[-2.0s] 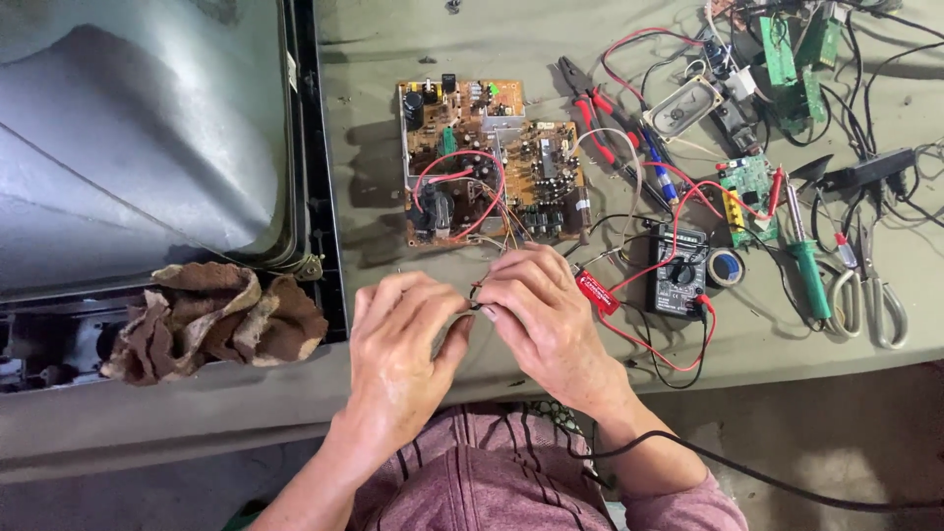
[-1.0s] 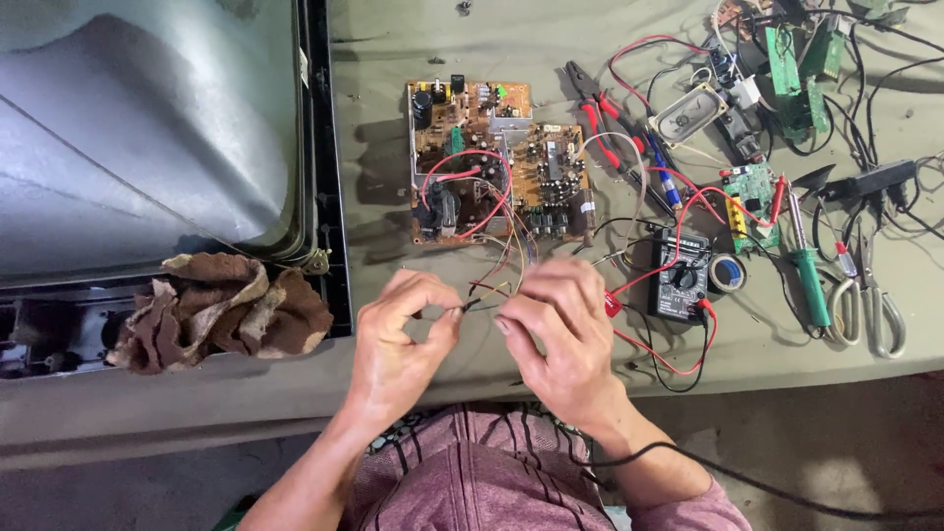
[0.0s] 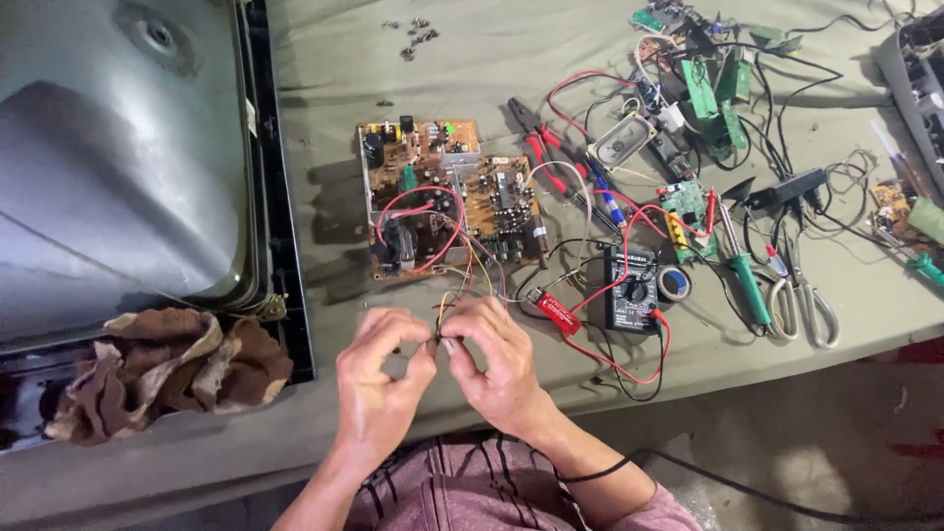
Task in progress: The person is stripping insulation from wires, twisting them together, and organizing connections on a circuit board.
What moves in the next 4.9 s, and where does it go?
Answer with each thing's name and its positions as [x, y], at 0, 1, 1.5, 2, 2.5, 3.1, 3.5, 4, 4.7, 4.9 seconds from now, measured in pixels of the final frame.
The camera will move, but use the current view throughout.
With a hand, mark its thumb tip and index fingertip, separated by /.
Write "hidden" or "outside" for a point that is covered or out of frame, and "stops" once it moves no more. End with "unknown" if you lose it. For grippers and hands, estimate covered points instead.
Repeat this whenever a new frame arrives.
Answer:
left hand: [425, 350]/[430, 348] [432, 353]/[435, 350] [437, 352]/[449, 348] [432, 344]/[434, 345] [423, 354]/[435, 348] [403, 334]/[415, 342] [426, 343]/[441, 336] stops

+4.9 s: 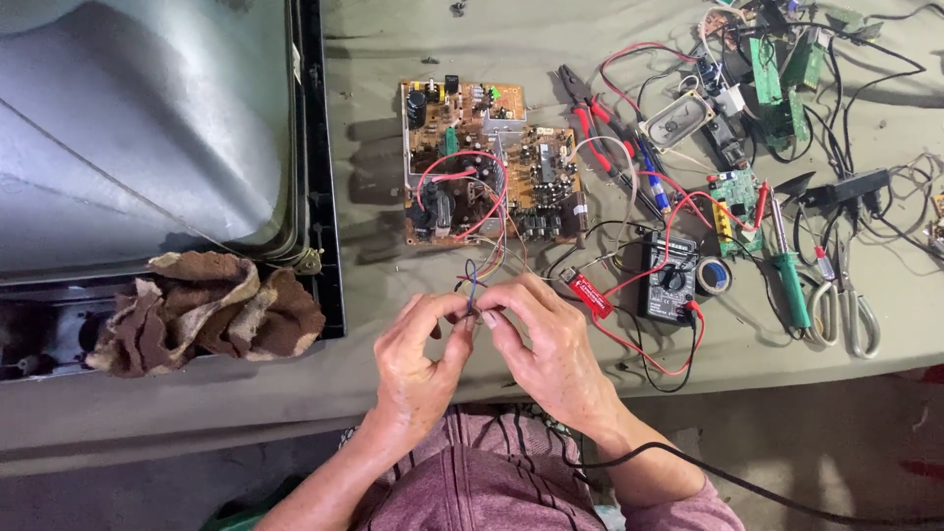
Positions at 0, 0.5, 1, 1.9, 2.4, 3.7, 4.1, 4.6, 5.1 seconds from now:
left hand: [466, 314]/[471, 311] [471, 312]/[474, 305] [462, 329]/[474, 306] [459, 330]/[466, 295] [462, 330]/[459, 296] [456, 319]/[467, 326] [464, 316]/[464, 321] [462, 312]/[459, 318] [457, 308]/[468, 300]

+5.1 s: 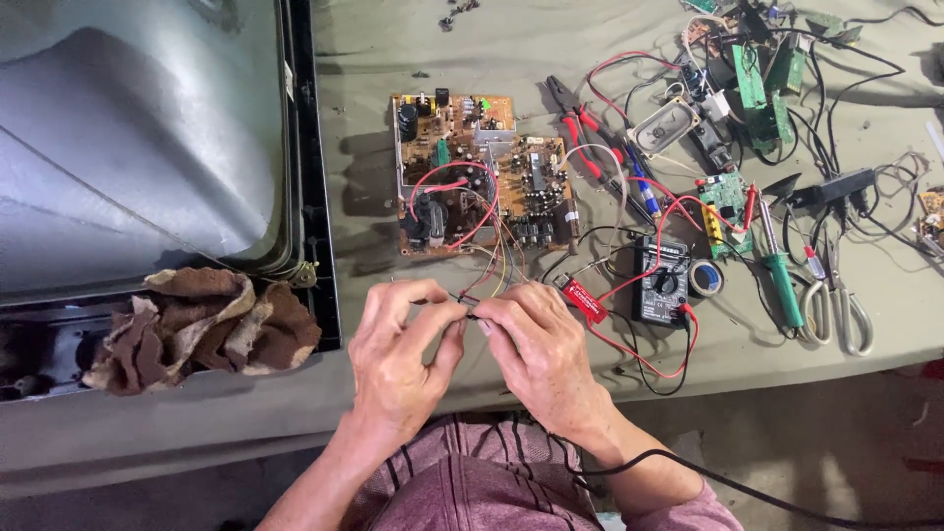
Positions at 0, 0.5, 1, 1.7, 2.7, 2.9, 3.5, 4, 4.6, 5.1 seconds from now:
left hand: [451, 315]/[461, 308] [458, 315]/[460, 321] [463, 318]/[460, 326] [459, 311]/[458, 315] [465, 317]/[460, 321] [458, 309]/[454, 312] [458, 315]/[455, 318] [451, 316]/[454, 327] [462, 320]/[468, 328] [464, 328]/[469, 328]
right hand: [487, 314]/[482, 315] [488, 315]/[487, 321] [487, 323]/[478, 316] [483, 309]/[474, 307] [494, 304]/[488, 287] [493, 313]/[487, 313] [485, 307]/[473, 292] [480, 314]/[472, 302] [480, 313]/[468, 303] [482, 315]/[476, 315]

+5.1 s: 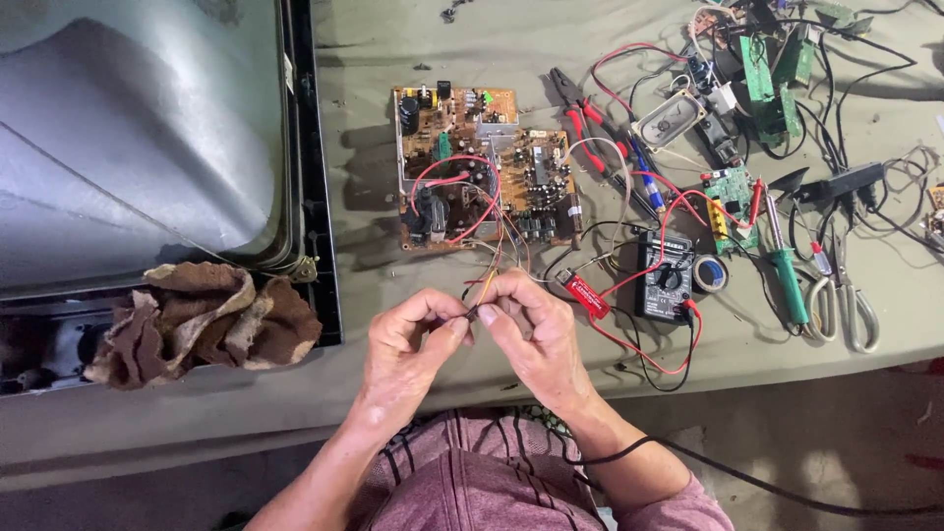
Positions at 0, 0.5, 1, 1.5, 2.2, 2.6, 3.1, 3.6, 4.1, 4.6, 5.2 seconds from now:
left hand: [466, 324]/[471, 324] [465, 324]/[467, 326] [456, 318]/[460, 322] [450, 309]/[457, 314] [451, 311]/[456, 315] [456, 315]/[461, 315] [465, 325]/[467, 327] [466, 322]/[466, 321] [456, 305]/[466, 315] [462, 299]/[473, 311] [459, 309]/[459, 309]
right hand: [484, 311]/[478, 311] [482, 310]/[479, 312] [498, 302]/[492, 289] [481, 310]/[479, 311] [499, 305]/[488, 305] [489, 313]/[472, 301] [486, 307]/[484, 305] [486, 309]/[484, 310] [490, 307]/[483, 303] [503, 296]/[500, 293] [486, 306]/[481, 306]

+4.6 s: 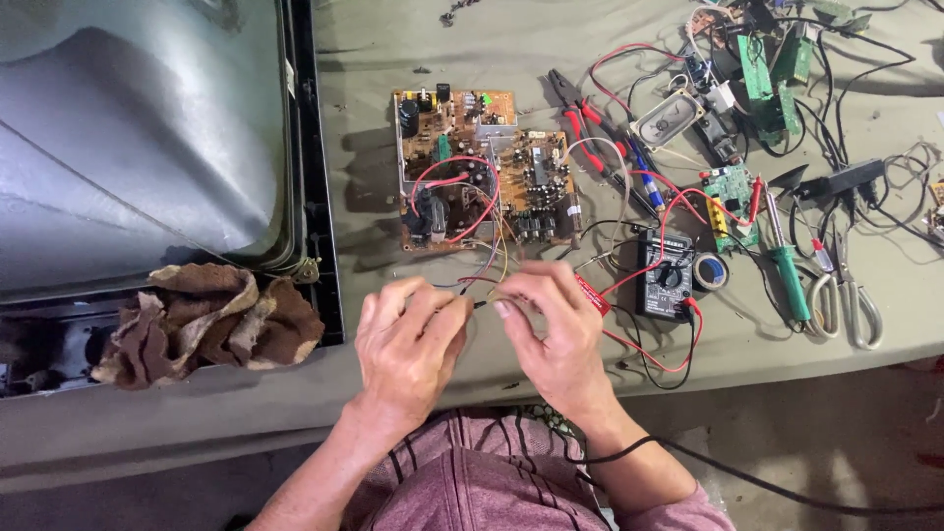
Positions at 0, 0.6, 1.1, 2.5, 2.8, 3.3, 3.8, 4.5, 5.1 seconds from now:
left hand: [459, 298]/[470, 310] [457, 309]/[457, 308] [454, 310]/[457, 312] [455, 315]/[456, 321] [452, 319]/[456, 321] [453, 314]/[455, 319] [455, 317]/[460, 321] [467, 314]/[472, 315] [470, 316]/[481, 313]
right hand: [500, 295]/[497, 292] [484, 305]/[479, 305] [475, 312]/[468, 309] [475, 309]/[469, 307] [474, 307]/[469, 311] [477, 308]/[471, 309] [479, 307]/[470, 310] [480, 299]/[473, 296] [476, 301]/[471, 309]

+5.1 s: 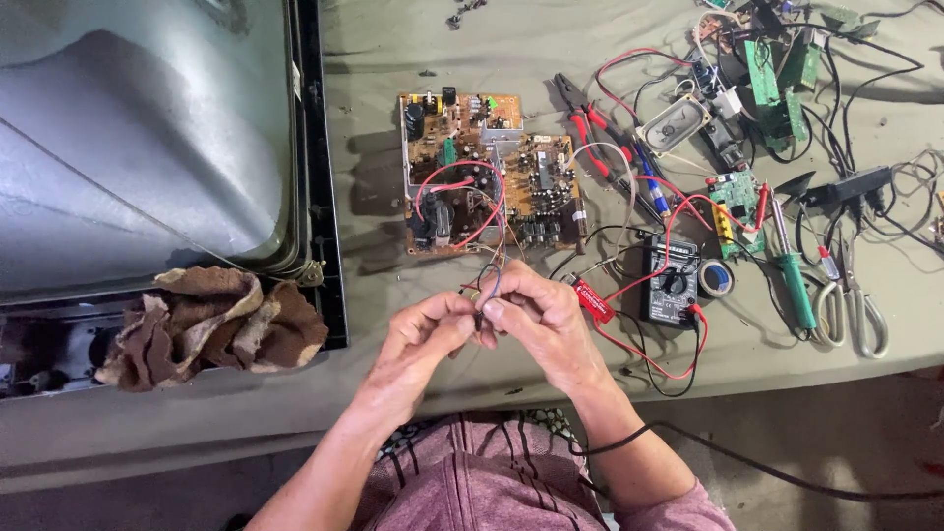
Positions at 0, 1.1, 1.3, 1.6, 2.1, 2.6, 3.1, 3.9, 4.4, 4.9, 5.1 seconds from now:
left hand: [477, 321]/[489, 318] [475, 320]/[477, 322] [476, 320]/[472, 322] [472, 318]/[470, 320] [475, 323]/[476, 322] [475, 323]/[474, 320] [475, 322]/[472, 324] [471, 318]/[469, 317] [464, 316]/[463, 316] [470, 316]/[470, 315] [469, 316]/[471, 316]

